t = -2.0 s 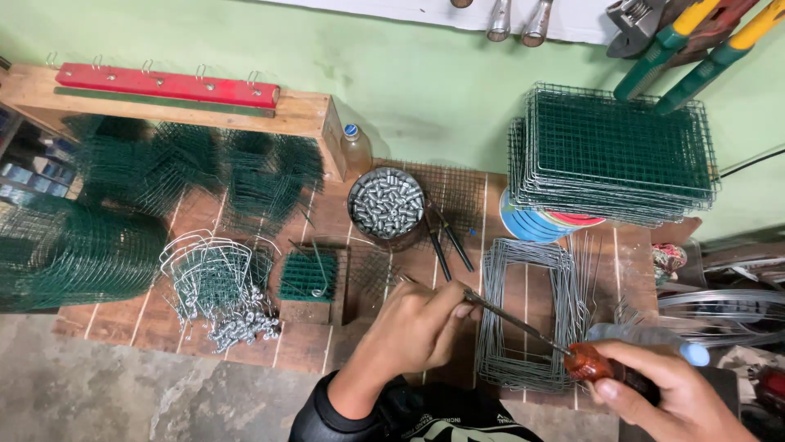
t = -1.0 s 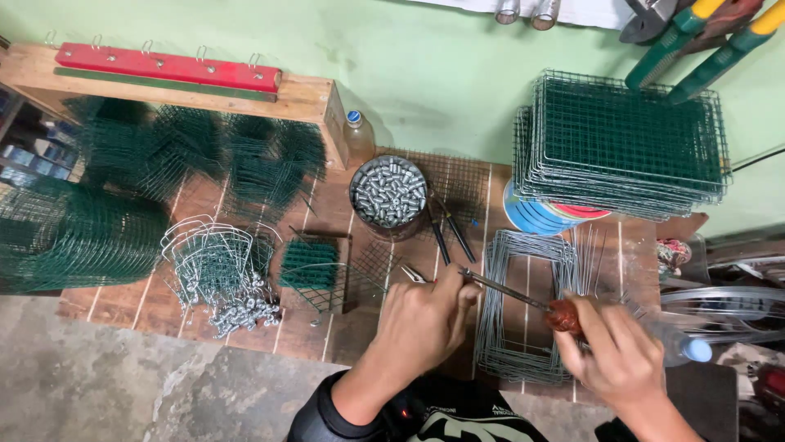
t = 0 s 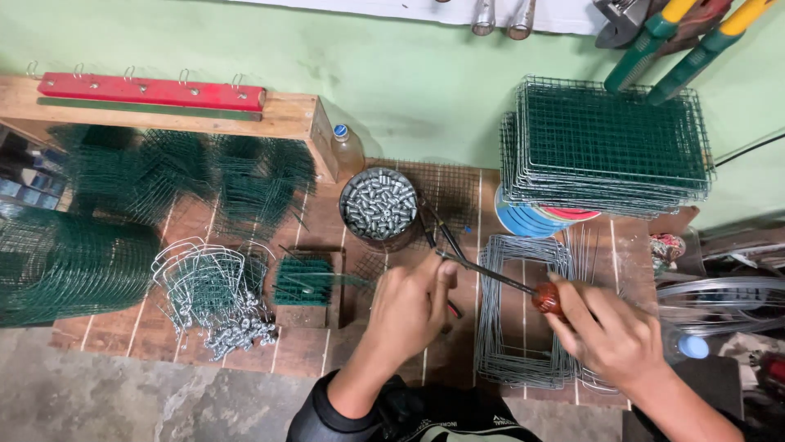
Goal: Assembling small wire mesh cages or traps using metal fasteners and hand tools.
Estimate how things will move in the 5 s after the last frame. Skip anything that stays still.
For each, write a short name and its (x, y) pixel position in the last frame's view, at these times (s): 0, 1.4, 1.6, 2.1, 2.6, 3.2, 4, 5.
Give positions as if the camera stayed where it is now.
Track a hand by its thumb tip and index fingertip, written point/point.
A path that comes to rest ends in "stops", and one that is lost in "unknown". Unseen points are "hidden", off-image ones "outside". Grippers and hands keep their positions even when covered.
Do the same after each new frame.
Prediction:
screwdriver with orange and black handle: (540, 293) (537, 320) (531, 317) (515, 312) (517, 335) (486, 340) (477, 343) (468, 331)
wire-framed mesh door piece with coil spring: (356, 281) (325, 269) (311, 269) (309, 267) (316, 260) (306, 258) (298, 226) (301, 234)
left hand: (452, 265)/(453, 272) (429, 292)/(418, 283) (422, 289)/(397, 297) (416, 282)/(393, 289) (421, 296)/(394, 298) (399, 301)/(380, 299) (382, 286)/(382, 264) (380, 279)/(358, 287)
right hand: (555, 307)/(560, 275) (562, 361)/(560, 309) (557, 347)/(566, 301) (534, 335)/(547, 296) (535, 373)/(542, 325) (502, 366)/(516, 323) (493, 377)/(492, 336) (474, 363)/(482, 325)

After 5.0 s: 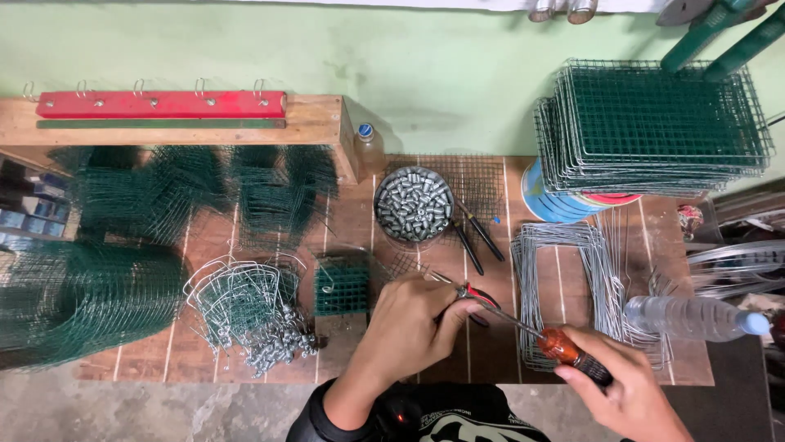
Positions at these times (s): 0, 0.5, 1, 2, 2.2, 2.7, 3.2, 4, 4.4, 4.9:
screwdriver with orange and black handle: (546, 339) (551, 356) (562, 332) (567, 344) (572, 361) (585, 340) (579, 347) (591, 347) (582, 347) (580, 339)
wire-framed mesh door piece with coil spring: (378, 262) (386, 268) (396, 285) (397, 310) (400, 309) (406, 318) (412, 308) (418, 309) (416, 308) (407, 317)
left hand: (476, 304)/(448, 313) (483, 317)/(462, 317) (494, 304)/(465, 324) (505, 331)/(477, 347) (503, 335)/(467, 352) (522, 325)/(499, 343) (528, 334)/(495, 344) (543, 331)/(524, 307) (537, 330)/(525, 309) (535, 336)/(514, 326)
right hand: (559, 372)/(562, 331) (576, 397)/(563, 354) (574, 357)/(584, 326) (584, 366)/(597, 332) (611, 407)/(595, 356) (604, 353)/(612, 327) (619, 385)/(594, 342) (622, 388)/(623, 343) (606, 384)/(596, 334) (610, 375)/(612, 326)

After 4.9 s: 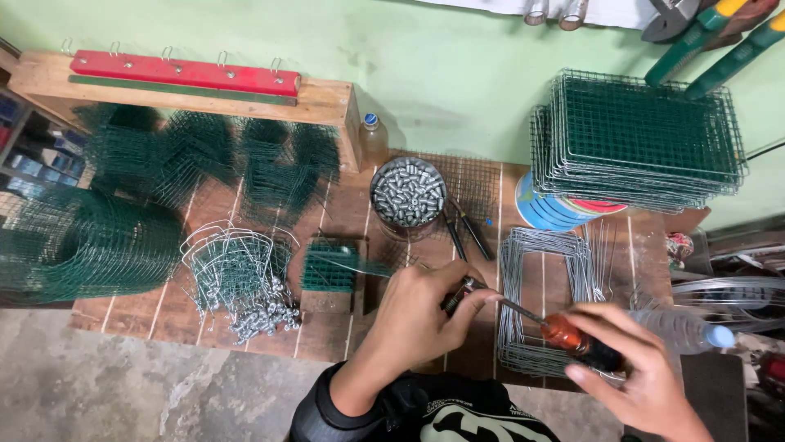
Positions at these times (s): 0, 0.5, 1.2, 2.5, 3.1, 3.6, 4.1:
screwdriver with orange and black handle: (547, 324) (550, 318) (581, 307) (450, 224) (504, 256) (577, 308) (578, 269)
wire-framed mesh door piece with coil spring: (380, 270) (381, 267) (394, 254) (363, 240) (377, 240) (394, 256) (392, 242)
left hand: (494, 296)/(477, 288) (486, 287)/(484, 254) (503, 295)/(501, 218) (461, 284)/(462, 196) (475, 282)/(479, 211) (499, 287)/(499, 215) (485, 286)/(477, 267)
right hand: (572, 360)/(577, 313) (563, 363)/(555, 315) (584, 367)/(559, 333) (528, 365)/(540, 315) (534, 369)/(543, 330) (561, 361)/(561, 323) (553, 354)/(555, 319)

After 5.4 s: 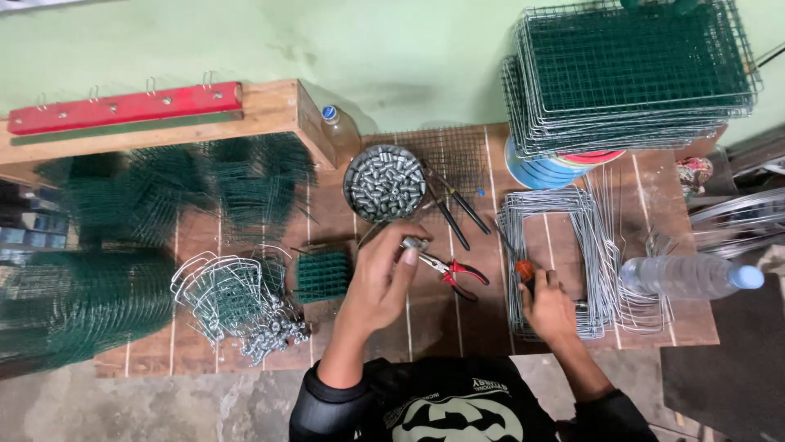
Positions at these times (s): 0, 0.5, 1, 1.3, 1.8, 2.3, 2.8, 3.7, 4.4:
red-handled needle-nose pliers: (449, 270) (449, 270) (451, 284) (472, 284) hidden hidden hidden hidden hidden
wire-framed mesh door piece with coil spring: (383, 236) (390, 255) (372, 256) (387, 257) (396, 280) (416, 279) (433, 280) (416, 297) (419, 294)
left hand: (412, 249)/(421, 236) (410, 256)/(415, 245) (407, 267)/(406, 254) (412, 255)/(412, 245) (421, 302)/(429, 286) (437, 330)/(441, 309) (442, 336)/(446, 310) (446, 337)/(451, 312) (426, 319)/(439, 296)
right hand: (520, 287)/(535, 271) (475, 289)/(487, 269) (459, 289)/(467, 274) (491, 283)/(500, 280) (484, 336)/(529, 281) (486, 333)/(533, 287) (486, 328)/(539, 284) (486, 331)/(537, 288) (481, 326)/(531, 292)

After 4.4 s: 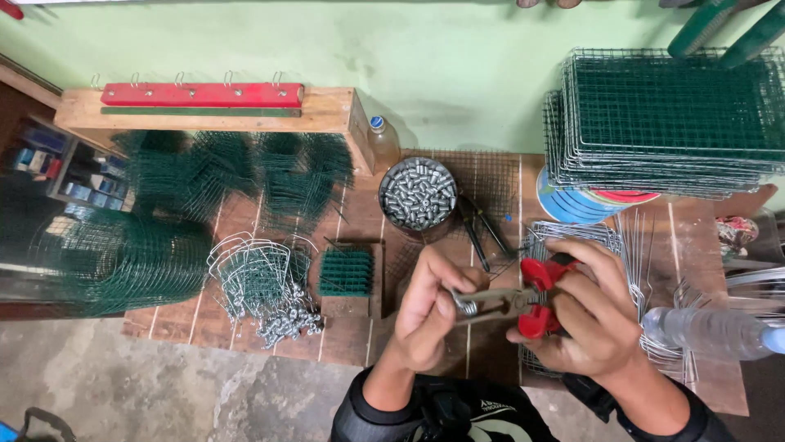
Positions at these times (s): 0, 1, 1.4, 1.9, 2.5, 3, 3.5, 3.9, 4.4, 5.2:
wire-framed mesh door piece with coil spring: (444, 280) (478, 297) (477, 300) (484, 310) (480, 303) (478, 298) (461, 284) (445, 269) (440, 264) (434, 255)
left hand: (448, 302)/(462, 286) (429, 264)/(447, 266) (418, 259)/(445, 266) (411, 240)/(438, 252) (409, 250)/(438, 258) (408, 261)/(438, 266) (401, 265)/(428, 270) (410, 292)/(427, 275) (418, 300)/(431, 281) (443, 301)/(441, 284)
right hand: (498, 321)/(552, 298) (530, 321)/(560, 299) (519, 319)/(549, 298) (524, 313)/(566, 305) (553, 320)/(580, 300) (518, 325)/(563, 301) (515, 333)/(556, 308) (522, 353)/(563, 326) (529, 357)/(565, 328) (536, 351)/(572, 323)

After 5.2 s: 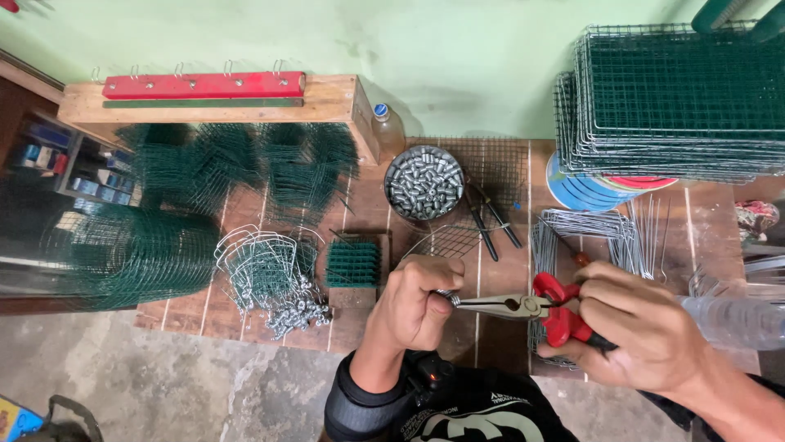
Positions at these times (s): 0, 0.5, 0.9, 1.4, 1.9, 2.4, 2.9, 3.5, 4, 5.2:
red-handled needle-nose pliers: (548, 308) (557, 308) (543, 286) (539, 294) (538, 291) (543, 277) (520, 288) (527, 277) (520, 256) (541, 243)
wire-framed mesh door piece with coil spring: (442, 249) (435, 252) (443, 252) (442, 265) (446, 264) (447, 242) (431, 234) (431, 233) (449, 239) (493, 277)
left hand: (451, 297)/(449, 279) (455, 299)/(455, 278) (414, 277)/(441, 262) (414, 290)/(438, 271) (412, 285)/(441, 273) (445, 269)/(445, 256) (464, 278)/(446, 266) (471, 274)/(448, 252) (458, 242)/(459, 218) (451, 230)/(454, 212)
right hand: (547, 347)/(585, 318) (550, 341)/(584, 314) (519, 335)/(569, 302) (519, 332)/(561, 301) (517, 325)/(558, 296) (516, 323)/(561, 290) (489, 323)/(523, 291) (512, 286)/(526, 283) (511, 282)/(511, 269) (530, 277)/(535, 273)

